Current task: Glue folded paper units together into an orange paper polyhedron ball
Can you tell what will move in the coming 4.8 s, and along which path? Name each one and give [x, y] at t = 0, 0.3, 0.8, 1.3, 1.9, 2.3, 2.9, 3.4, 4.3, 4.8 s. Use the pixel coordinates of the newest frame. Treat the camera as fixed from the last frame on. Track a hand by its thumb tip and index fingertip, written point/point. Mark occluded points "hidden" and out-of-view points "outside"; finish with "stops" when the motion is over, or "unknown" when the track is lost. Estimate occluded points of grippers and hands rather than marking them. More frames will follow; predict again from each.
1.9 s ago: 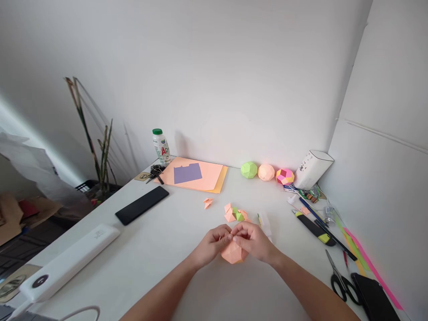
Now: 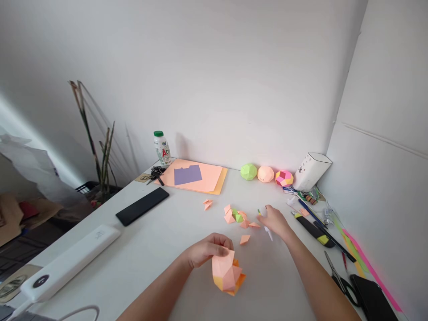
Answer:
small glue bottle: [265, 221] [258, 216] [247, 230] [247, 232] stops
right hand: [258, 215]/[263, 214] [260, 206]/[256, 206] [245, 233]/[243, 228] [244, 244]/[241, 231] [244, 246]/[241, 231] stops

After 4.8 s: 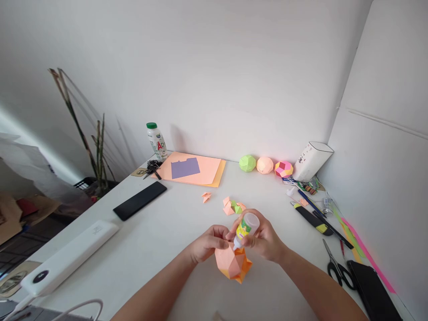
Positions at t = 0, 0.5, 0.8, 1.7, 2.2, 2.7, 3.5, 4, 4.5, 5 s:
partly built peach-orange paper ball: [232, 262] [232, 263] [231, 262] [223, 263] [224, 262] [225, 257] [224, 251] stops
small glue bottle: [246, 228] [246, 224] [251, 219] [266, 214] stops
left hand: [227, 248]/[229, 245] [228, 248]/[223, 247] [226, 248]/[220, 246] [221, 248]/[215, 248] [221, 245]/[216, 244] [221, 241]/[218, 242] [219, 233]/[214, 235] [222, 235]/[217, 236] stops
right hand: [243, 241]/[240, 225] [244, 224]/[242, 217] [245, 211]/[247, 201] [243, 229]/[241, 228] [239, 229]/[240, 231] [234, 223]/[238, 232] [235, 220]/[241, 229] [236, 218]/[241, 224] [232, 225]/[238, 229] [232, 226]/[240, 231]

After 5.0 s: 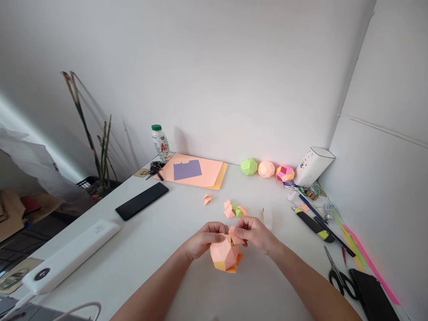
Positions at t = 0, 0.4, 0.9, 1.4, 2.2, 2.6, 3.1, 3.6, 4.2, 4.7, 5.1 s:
left hand: [224, 239]/[220, 241] [224, 238]/[219, 241] [225, 240]/[219, 242] [225, 241]/[219, 243] [227, 242]/[222, 244] [228, 241]/[224, 245] [229, 238]/[228, 243] [228, 237]/[227, 244] [227, 244]/[221, 248] [227, 245]/[217, 246] [226, 249]/[217, 249]
right hand: [233, 230]/[240, 234] [233, 230]/[240, 234] [232, 232]/[237, 237] [231, 233]/[237, 239] [229, 236]/[232, 233] [229, 235]/[232, 234] [229, 236]/[233, 235] [231, 243]/[230, 233] [232, 297]/[225, 275] unknown

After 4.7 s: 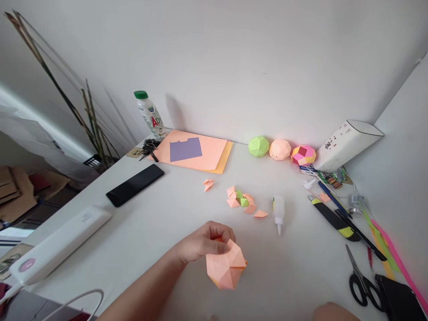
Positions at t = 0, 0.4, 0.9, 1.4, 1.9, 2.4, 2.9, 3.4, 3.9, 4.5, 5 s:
partly built peach-orange paper ball: [225, 265] [223, 269] [228, 250] [230, 234] [229, 236] [241, 219] [231, 221] [228, 222] [229, 217] [229, 217] [230, 224]
small glue bottle: [279, 212] [279, 212] [279, 212] [279, 212] [279, 212] [279, 212] [279, 212] [279, 212] [279, 212] [278, 204] [269, 222]
left hand: [229, 250]/[217, 248] [227, 256]/[217, 253] [220, 218]/[230, 218] [228, 218]/[238, 210] [225, 214]/[237, 218] [226, 213]/[235, 239] [236, 224]/[241, 232] [236, 225]/[244, 227] [233, 219]/[238, 223] [229, 216]/[232, 220] [234, 222]/[236, 226]

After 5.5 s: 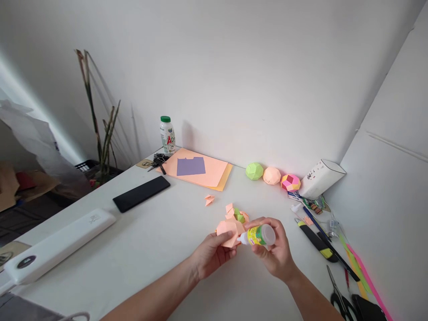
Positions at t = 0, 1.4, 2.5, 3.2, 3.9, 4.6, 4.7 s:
small glue bottle: [258, 235] [259, 242] [265, 238] [275, 243] [292, 238] [287, 228] [286, 230]
left hand: [234, 232]/[236, 235] [234, 231]/[237, 234] [234, 231]/[237, 235] [233, 231]/[237, 234] [234, 231]/[236, 234] [229, 230]/[231, 230] [228, 229]/[230, 230]
right hand: [256, 246]/[259, 227] [253, 252]/[258, 230] [253, 246]/[258, 227] [253, 251]/[258, 229] [253, 241]/[259, 223] [267, 218]/[269, 215] [267, 223]/[270, 220]

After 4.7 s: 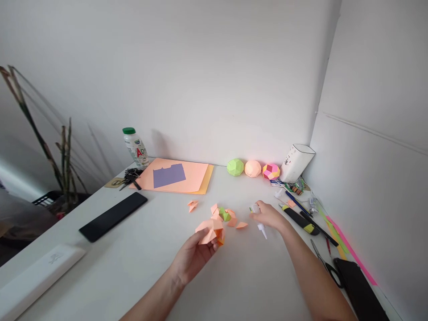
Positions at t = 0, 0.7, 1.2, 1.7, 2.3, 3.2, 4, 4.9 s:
partly built peach-orange paper ball: [210, 232] [208, 229] [207, 227] stops
folded peach paper unit: [241, 225] [241, 225] [228, 231] [219, 232] [217, 236] [218, 239] [219, 231] [216, 231]
left hand: [210, 229]/[213, 229] [208, 225]/[211, 226] [208, 224]/[215, 222] [205, 222]/[215, 219] [205, 221]/[219, 221] [206, 222]/[217, 225] [205, 220]/[214, 221] [208, 222]/[217, 228]
right hand: [252, 214]/[255, 210] [241, 228]/[243, 227] [235, 230]/[238, 231] [231, 232]/[227, 241] [220, 231]/[224, 233] [218, 234]/[223, 244] [219, 231]/[224, 239] [218, 231]/[223, 239]

